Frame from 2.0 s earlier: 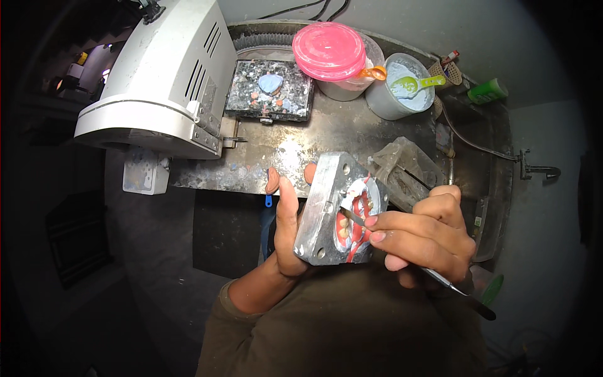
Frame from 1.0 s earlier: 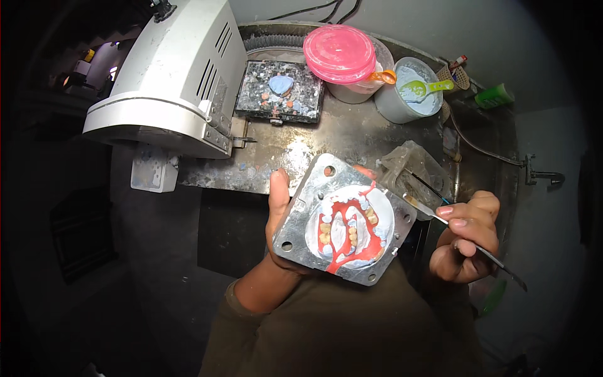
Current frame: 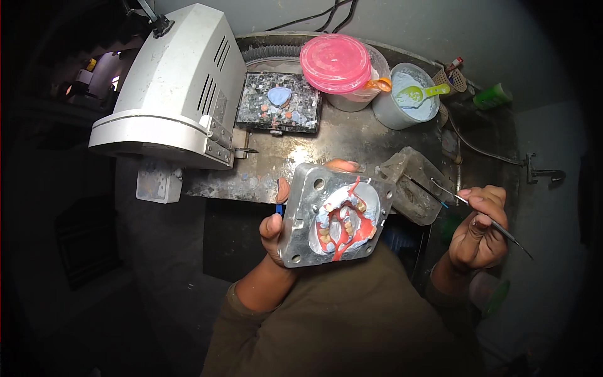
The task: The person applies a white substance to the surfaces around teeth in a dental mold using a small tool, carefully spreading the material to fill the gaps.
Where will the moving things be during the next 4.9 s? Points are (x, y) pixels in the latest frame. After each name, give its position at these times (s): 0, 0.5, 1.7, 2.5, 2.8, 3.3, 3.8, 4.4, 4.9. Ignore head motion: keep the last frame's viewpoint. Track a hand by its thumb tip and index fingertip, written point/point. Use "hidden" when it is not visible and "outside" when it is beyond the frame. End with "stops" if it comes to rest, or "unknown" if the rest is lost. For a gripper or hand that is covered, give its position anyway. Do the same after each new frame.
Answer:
metal dental flask with denture mold: (337, 216) (324, 183) (307, 187) (309, 192) (308, 192) (309, 194) (316, 229) stops
double-ended metal wax spatula: (484, 215) (429, 249) (379, 249) (362, 256) (366, 251) (390, 215) (381, 279) (377, 280) (372, 279)
left hand: (252, 214)/(329, 162) (260, 165)/(337, 147) (246, 178)/(293, 154) (246, 184)/(291, 162) (245, 185)/(289, 161) (250, 187)/(293, 159) (284, 251)/(317, 174) (287, 255)/(319, 173) (284, 248)/(318, 173)
right hand: (481, 219)/(474, 197) (426, 254)/(419, 238) (336, 247)/(340, 239) (330, 257)/(331, 249) (331, 251)/(331, 242) (382, 215)/(365, 219) (361, 283)/(361, 262) (349, 279)/(346, 263) (351, 286)/(345, 256)

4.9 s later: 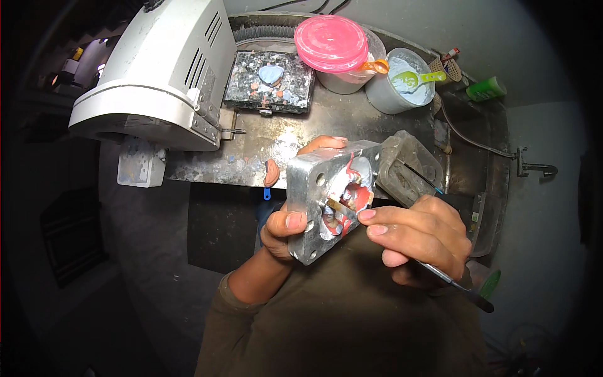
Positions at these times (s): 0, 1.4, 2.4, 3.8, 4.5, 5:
metal dental flask with denture mold: (332, 198) (340, 209) (333, 201) (326, 208) (366, 151) (369, 150)
double-ended metal wax spatula: (411, 254) (423, 266) (456, 250) hidden (514, 231) (446, 244)
left hand: (298, 219)/(333, 136) (308, 225)/(342, 146) (266, 179)/(338, 147) (258, 181)/(350, 162) (285, 127)/(361, 108) (285, 126)/(361, 107)
right hand: (385, 265)/(377, 227) (380, 262)/(388, 234) (440, 265)/(430, 230) (498, 220)/(498, 226) (514, 230)/(507, 211) (411, 246)/(419, 225)

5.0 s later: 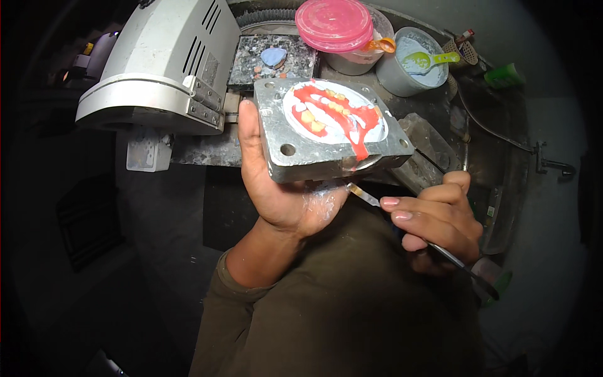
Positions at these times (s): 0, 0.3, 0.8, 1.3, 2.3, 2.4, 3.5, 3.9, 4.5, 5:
metal dental flask with denture mold: (330, 127) (314, 126) (294, 121) (286, 124) (279, 122) (279, 122) (274, 127) (273, 128) (262, 127) (264, 120)
double-ended metal wax spatula: (424, 240) (408, 241) (367, 242) (375, 225) (345, 248) (345, 246) (343, 240) (343, 246) (315, 239) (329, 181)
left hand: (236, 110)/(317, 80) (219, 115)/(298, 79) (204, 114)/(283, 76) (200, 118)/(270, 76) (200, 118)/(264, 76) (200, 118)/(263, 77) (193, 123)/(260, 83) (192, 124)/(260, 84) (189, 127)/(252, 83) (191, 120)/(244, 78)
right hand: (382, 239)/(386, 215) (367, 238)/(367, 215) (344, 244)/(339, 223) (341, 226)/(342, 199) (324, 247)/(318, 224) (324, 247)/(317, 223) (325, 234)/(322, 214) (323, 239)/(321, 219) (307, 238)/(302, 226) (346, 173)/(319, 174)

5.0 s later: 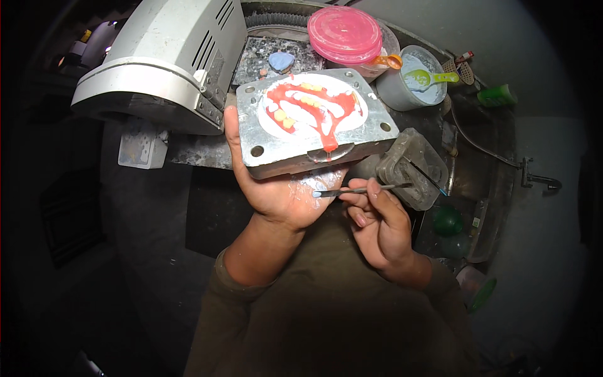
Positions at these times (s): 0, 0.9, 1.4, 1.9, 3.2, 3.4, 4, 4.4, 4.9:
metal dental flask with denture mold: (315, 122) (305, 139) (291, 144) (290, 150) (280, 198) (282, 200) (289, 191) (301, 189) (307, 201)
double-ended metal wax spatula: (364, 189) (384, 215) (340, 256) (366, 242) (369, 254) (366, 250) (360, 240) (366, 242) (376, 256)
left hand: (233, 108)/(297, 75) (227, 127)/(280, 93) (212, 138)/(273, 100) (206, 141)/(264, 100) (234, 204)/(288, 127) (234, 203)/(291, 130) (233, 178)/(294, 119) (243, 169)/(303, 121) (264, 181)/(317, 136)
right hand: (381, 183)/(355, 182) (367, 214)/(357, 198) (329, 254)/(328, 239) (342, 240)/(339, 226) (344, 269)/(345, 233) (335, 257)/(337, 223) (335, 233)/(332, 216) (347, 246)/(342, 221) (355, 266)/(352, 227)

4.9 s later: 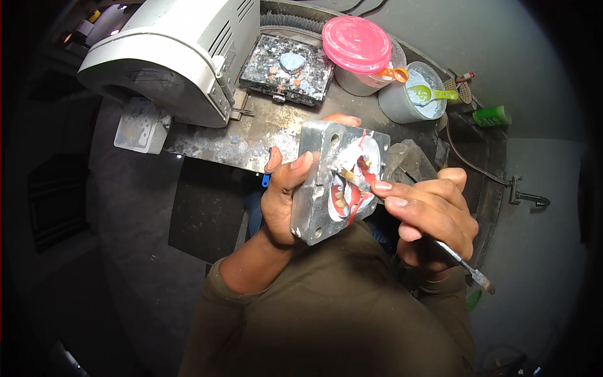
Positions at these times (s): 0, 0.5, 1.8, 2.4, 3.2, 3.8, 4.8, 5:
metal dental flask with denture mold: (339, 179) (337, 179) (333, 183) (336, 189) (331, 185) (341, 180) (322, 190) (328, 194)
double-ended metal wax spatula: (416, 227) (420, 225) (423, 224) (418, 240) (435, 227) (446, 227) (401, 250) (408, 254)
left hand: (304, 151)/(349, 120) (303, 151)/(353, 126) (287, 151)/(358, 135) (300, 146)/(358, 139) (293, 143)/(352, 135) (327, 196)/(344, 117) (293, 205)/(330, 125) (291, 196)/(339, 132)
right hand: (395, 238)/(393, 199) (395, 234)/(394, 198) (393, 236)/(392, 198) (381, 240)/(384, 206) (407, 241)/(403, 203) (415, 235)/(418, 206) (369, 263)/(380, 226) (376, 264)/(384, 227)

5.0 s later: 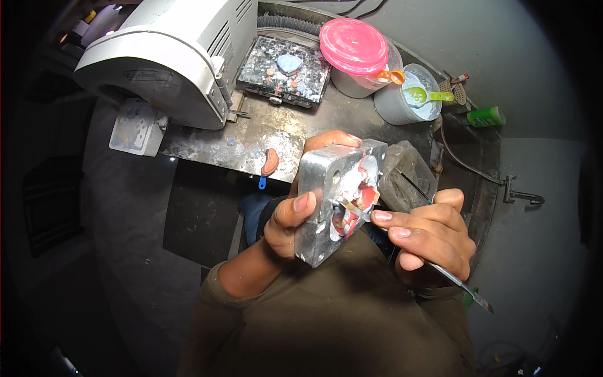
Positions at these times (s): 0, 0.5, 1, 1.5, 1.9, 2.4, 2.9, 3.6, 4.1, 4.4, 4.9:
metal dental flask with denture mold: (337, 198) (347, 205) (344, 210) (343, 209) (347, 213) (358, 209) (390, 174) (417, 137) (488, 172) (410, 146) (255, 160)
double-ended metal wax spatula: (417, 254) (449, 217) (429, 178) (419, 166) (419, 167) (440, 169) (499, 217) (515, 233) (557, 161) (570, 168) (487, 31)
left hand: (305, 201)/(345, 136) (316, 188)/(367, 152) (306, 162)/(375, 172) (317, 163)/(371, 165) (311, 167)/(377, 165) (333, 161)/(379, 166) (334, 123)/(384, 119) (351, 54)/(423, 92) outside/(510, 132) outside/(466, 126) (222, 61)/(352, 54)
right hand: (387, 264)/(395, 229) (438, 239)/(424, 205) (426, 185)/(401, 177) (430, 171)/(396, 173) (430, 170)/(398, 173) (456, 170)/(429, 167) (502, 218)/(499, 218) (516, 226)/(511, 224) (547, 158)/(544, 153) (568, 169)/(557, 156) (497, 36)/(449, 40)

